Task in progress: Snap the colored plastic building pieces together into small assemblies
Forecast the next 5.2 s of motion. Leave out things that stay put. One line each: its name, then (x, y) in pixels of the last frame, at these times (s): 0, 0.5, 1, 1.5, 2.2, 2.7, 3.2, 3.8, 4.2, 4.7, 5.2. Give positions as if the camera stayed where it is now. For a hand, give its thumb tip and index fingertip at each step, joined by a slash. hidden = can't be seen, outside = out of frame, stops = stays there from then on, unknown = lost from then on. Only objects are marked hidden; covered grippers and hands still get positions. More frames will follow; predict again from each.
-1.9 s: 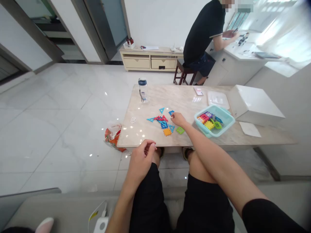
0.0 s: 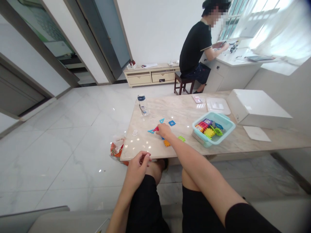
red plastic building piece: (156, 130) (169, 143) (169, 143) (166, 143) (169, 156) (190, 151) (190, 152) (180, 155) (177, 155) (178, 156) (175, 150)
red plastic building piece: (157, 129) (171, 131) (171, 133) (168, 137) (172, 144) (189, 146) (192, 150) (180, 140) (181, 138) (181, 137) (178, 142)
left hand: (150, 154)/(151, 156) (161, 154)/(161, 156) (158, 154)/(159, 155) (155, 154)/(156, 156) (164, 145)/(169, 152) (182, 146)/(181, 153) (186, 154)/(180, 145) (175, 147)/(172, 152) (173, 148)/(167, 148) (172, 147)/(164, 145) (169, 147)/(163, 143)
right hand: (157, 132)/(158, 130) (172, 134)/(172, 129) (171, 139)/(171, 134) (168, 144)/(169, 139) (167, 152)/(164, 144) (180, 150)/(177, 143) (182, 150)/(176, 146) (178, 146)/(177, 130) (179, 138)/(177, 142) (179, 139)/(174, 140) (176, 146)/(172, 139)

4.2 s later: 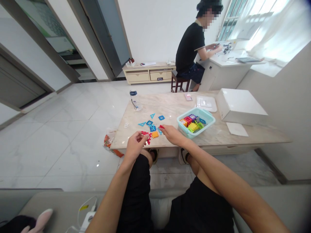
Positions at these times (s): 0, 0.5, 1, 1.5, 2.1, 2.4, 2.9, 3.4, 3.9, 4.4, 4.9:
red plastic building piece: (161, 128) (160, 127) (157, 131) (156, 134) (155, 137) (154, 136) (154, 135) (152, 134) stops
left hand: (150, 135)/(147, 136) (149, 134)/(145, 134) (148, 134)/(145, 132) (150, 135)/(150, 134) (153, 139)/(152, 136) (151, 137)/(151, 134) (150, 136)/(151, 133) (151, 136)/(152, 140) (149, 136)/(151, 137) (150, 137)/(151, 140) (150, 136)/(151, 136)
right hand: (159, 128)/(158, 132) (158, 129)/(155, 130) (156, 135)/(153, 129) (152, 140)/(150, 131) (150, 142)/(150, 135) (150, 141)/(151, 136) (151, 139)/(153, 137) (151, 139)/(150, 134) stops

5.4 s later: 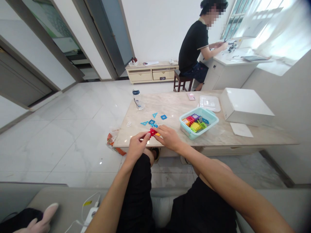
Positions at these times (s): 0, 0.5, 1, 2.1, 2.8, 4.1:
red plastic building piece: (154, 131) (153, 131) (152, 130) (156, 129) (157, 129) (146, 125)
left hand: (150, 134)/(152, 133) (152, 135)/(155, 135) (153, 136)/(152, 134) (157, 140)/(156, 136) (156, 139)/(156, 142) (149, 134)/(149, 136)

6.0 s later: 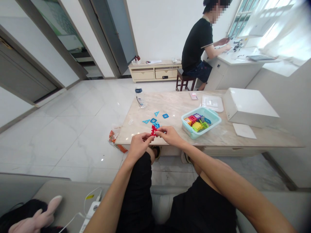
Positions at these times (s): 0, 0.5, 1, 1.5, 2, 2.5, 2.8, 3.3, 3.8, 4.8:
red plastic building piece: (153, 133) (153, 130) (153, 131) (153, 131) (154, 132) (152, 133) (149, 138) (148, 133) (150, 131) (151, 133)
red plastic building piece: (154, 129) (154, 127) (154, 127) (155, 128) (155, 129) (154, 133) (152, 137) (151, 133) (153, 131) (156, 131)
left hand: (155, 136)/(155, 138) (155, 135)/(156, 137) (155, 134)/(155, 137) (154, 135)/(156, 137) (153, 135)/(155, 136) (154, 134)/(153, 130) (151, 134)/(151, 134) (145, 130)/(145, 129) (151, 134)/(150, 131) (153, 136)/(152, 132)
right hand: (156, 132)/(155, 135) (156, 131)/(155, 135) (155, 132)/(154, 134) (156, 132)/(155, 134) (156, 132)/(155, 134) (155, 135)/(154, 137) (153, 137)/(152, 140) (151, 137)/(151, 135) (156, 132)/(153, 132) (157, 133)/(154, 133)

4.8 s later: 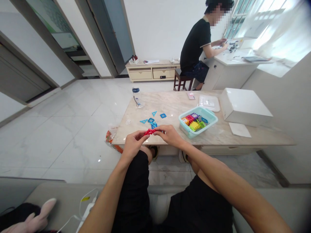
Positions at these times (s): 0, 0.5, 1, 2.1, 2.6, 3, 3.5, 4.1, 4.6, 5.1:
red plastic building piece: (148, 133) (148, 134) (148, 133) (147, 139) (149, 138) (149, 138) (148, 136) stops
right hand: (154, 133)/(151, 133) (154, 133)/(152, 133) (154, 133)/(151, 133) (153, 138)/(150, 139) (152, 137)/(150, 139) (150, 140)/(150, 139) (148, 138)/(151, 139) (149, 136)/(153, 139) (149, 137)/(153, 139) (152, 138)/(152, 138)

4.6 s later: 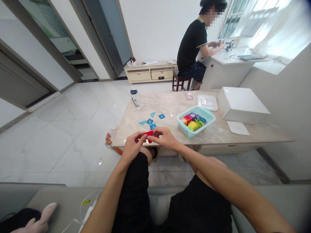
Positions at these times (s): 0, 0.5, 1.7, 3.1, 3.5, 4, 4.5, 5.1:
red plastic building piece: (148, 135) (148, 135) (147, 138) (202, 109) (203, 118) hidden hidden hidden
red plastic building piece: (151, 134) (150, 137) (149, 132) (204, 108) (205, 116) hidden hidden hidden
left hand: (148, 135)/(149, 135) (147, 133)/(149, 135) (146, 134)/(145, 133) (148, 144)/(148, 143) (148, 146)/(149, 144) (140, 145)/(141, 147) (142, 155)/(144, 154) (141, 154)/(144, 153)
right hand: (147, 138)/(151, 140) (150, 139)/(150, 139) (149, 134)/(149, 132) (207, 107)/(206, 109) (204, 114)/(206, 116) (186, 121)/(186, 122) (179, 153)/(179, 154) (161, 145)/(163, 151)

